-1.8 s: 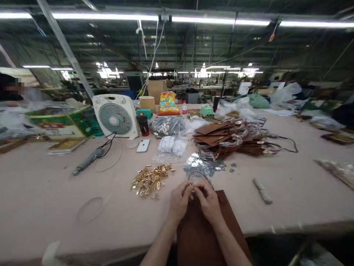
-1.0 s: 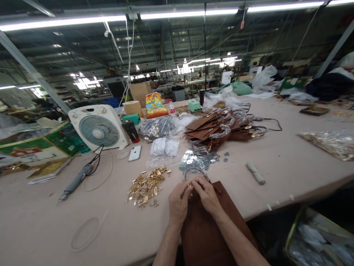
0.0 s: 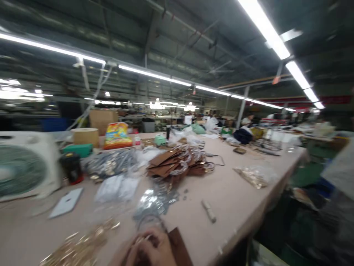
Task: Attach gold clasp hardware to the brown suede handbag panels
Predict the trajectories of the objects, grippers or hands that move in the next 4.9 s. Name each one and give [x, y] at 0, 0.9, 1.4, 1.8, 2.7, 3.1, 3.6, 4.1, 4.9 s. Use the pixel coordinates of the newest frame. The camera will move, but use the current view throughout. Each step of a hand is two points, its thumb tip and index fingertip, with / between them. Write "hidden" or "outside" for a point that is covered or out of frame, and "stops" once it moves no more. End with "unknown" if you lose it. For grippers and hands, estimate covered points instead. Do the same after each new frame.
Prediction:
brown suede handbag panel with handle: [178, 253] [178, 253] [178, 253] outside outside outside outside outside outside
gold twist-lock clasp: [141, 239] [147, 233] [151, 230] [175, 234] [172, 241] [170, 240] [162, 249] [156, 251] [154, 253]
left hand: [140, 228]/[141, 230] [156, 228]/[154, 221] [151, 225]/[150, 224] [131, 246]/[131, 235] [135, 251]/[149, 240] [130, 256]/[147, 235] [130, 256]/[147, 235] stops
right hand: [144, 238]/[140, 236] [149, 230]/[139, 244] [145, 237]/[146, 229] [176, 234]/[176, 225] [170, 247]/[169, 239] [167, 249]/[167, 241] [163, 251]/[163, 243] [159, 255]/[158, 249] [159, 256]/[153, 250]

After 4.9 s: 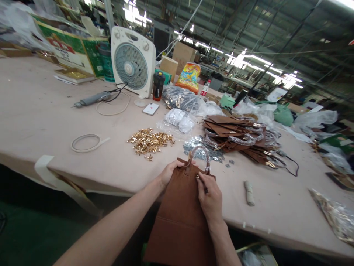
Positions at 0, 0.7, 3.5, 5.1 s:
brown suede handbag panel with handle: [181, 209] [183, 212] [206, 202] [215, 197]
gold twist-lock clasp: [197, 176] [197, 178] [208, 181] [200, 178]
left hand: [185, 164]/[197, 163] [186, 166]/[196, 166] [194, 163]/[199, 164] [193, 168]/[186, 167]
right hand: [201, 181]/[197, 174] [200, 184]/[196, 175] [212, 189]/[212, 178] [247, 191]/[237, 185]

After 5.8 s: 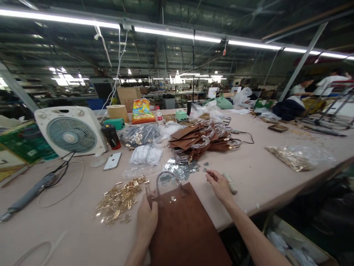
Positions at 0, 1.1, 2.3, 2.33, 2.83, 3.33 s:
brown suede handbag panel with handle: [184, 231] [183, 224] [179, 227] [180, 228] [187, 245] [185, 235]
small silver backing plate: hidden hidden [186, 162] [185, 163] [150, 191] hidden
left hand: [154, 201]/[156, 192] [154, 200]/[158, 194] [150, 203]/[153, 192] [150, 203]/[153, 192] [157, 208]/[160, 198] [160, 208]/[160, 196]
right hand: [207, 174]/[205, 171] [185, 173]/[184, 166] [187, 164]/[187, 161] [186, 165]/[186, 161] [151, 193]/[149, 190] [115, 224]/[116, 200]

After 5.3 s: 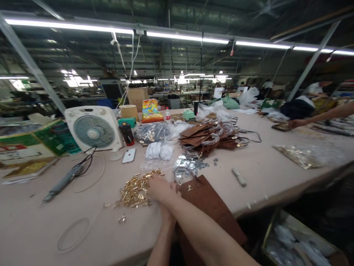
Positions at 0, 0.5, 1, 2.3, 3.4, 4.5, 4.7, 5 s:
brown suede handbag panel with handle: hidden hidden [202, 211] [205, 218] [195, 226] [198, 220] [195, 220] [191, 215]
small gold clasp stud: hidden hidden hidden [155, 178] [181, 195] [180, 191] [178, 192] [177, 193]
right hand: [150, 188]/[150, 185] [147, 190]/[150, 187] [149, 190]/[150, 188] [154, 177]/[151, 176] [180, 198]/[179, 191] [177, 194]/[178, 190] stops

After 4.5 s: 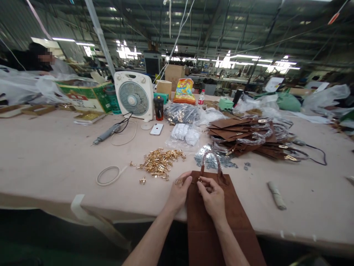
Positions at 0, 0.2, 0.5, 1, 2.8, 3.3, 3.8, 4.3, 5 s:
brown suede handbag panel with handle: [217, 218] [215, 217] [215, 208] [217, 206] hidden [212, 217] stops
right hand: [198, 182]/[199, 178] [196, 180]/[197, 178] [197, 181]/[198, 176] [169, 166]/[167, 168] [245, 182]/[242, 179] [247, 185]/[242, 180] [253, 185]/[251, 182] [254, 185]/[252, 182] [253, 185]/[249, 182]

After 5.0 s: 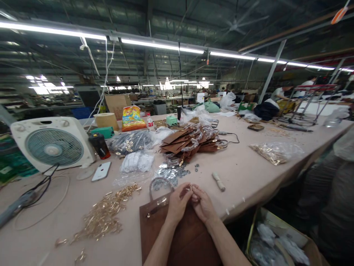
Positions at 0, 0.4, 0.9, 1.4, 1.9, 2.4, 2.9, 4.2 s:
small gold clasp stud: [191, 188] [188, 189] [187, 190] [188, 188] [185, 190] [183, 191] [181, 192] [179, 193]
left hand: [192, 191]/[191, 184] [189, 192]/[189, 187] [188, 192]/[189, 187] [176, 196]/[178, 194] [179, 195]/[180, 191] [188, 179]/[188, 185] unknown
right hand: [193, 187]/[192, 186] [191, 188]/[190, 188] [190, 189]/[190, 187] [189, 189]/[190, 187] [186, 191]/[187, 190] [177, 200]/[176, 198] [180, 192]/[182, 193] [179, 192]/[180, 193]

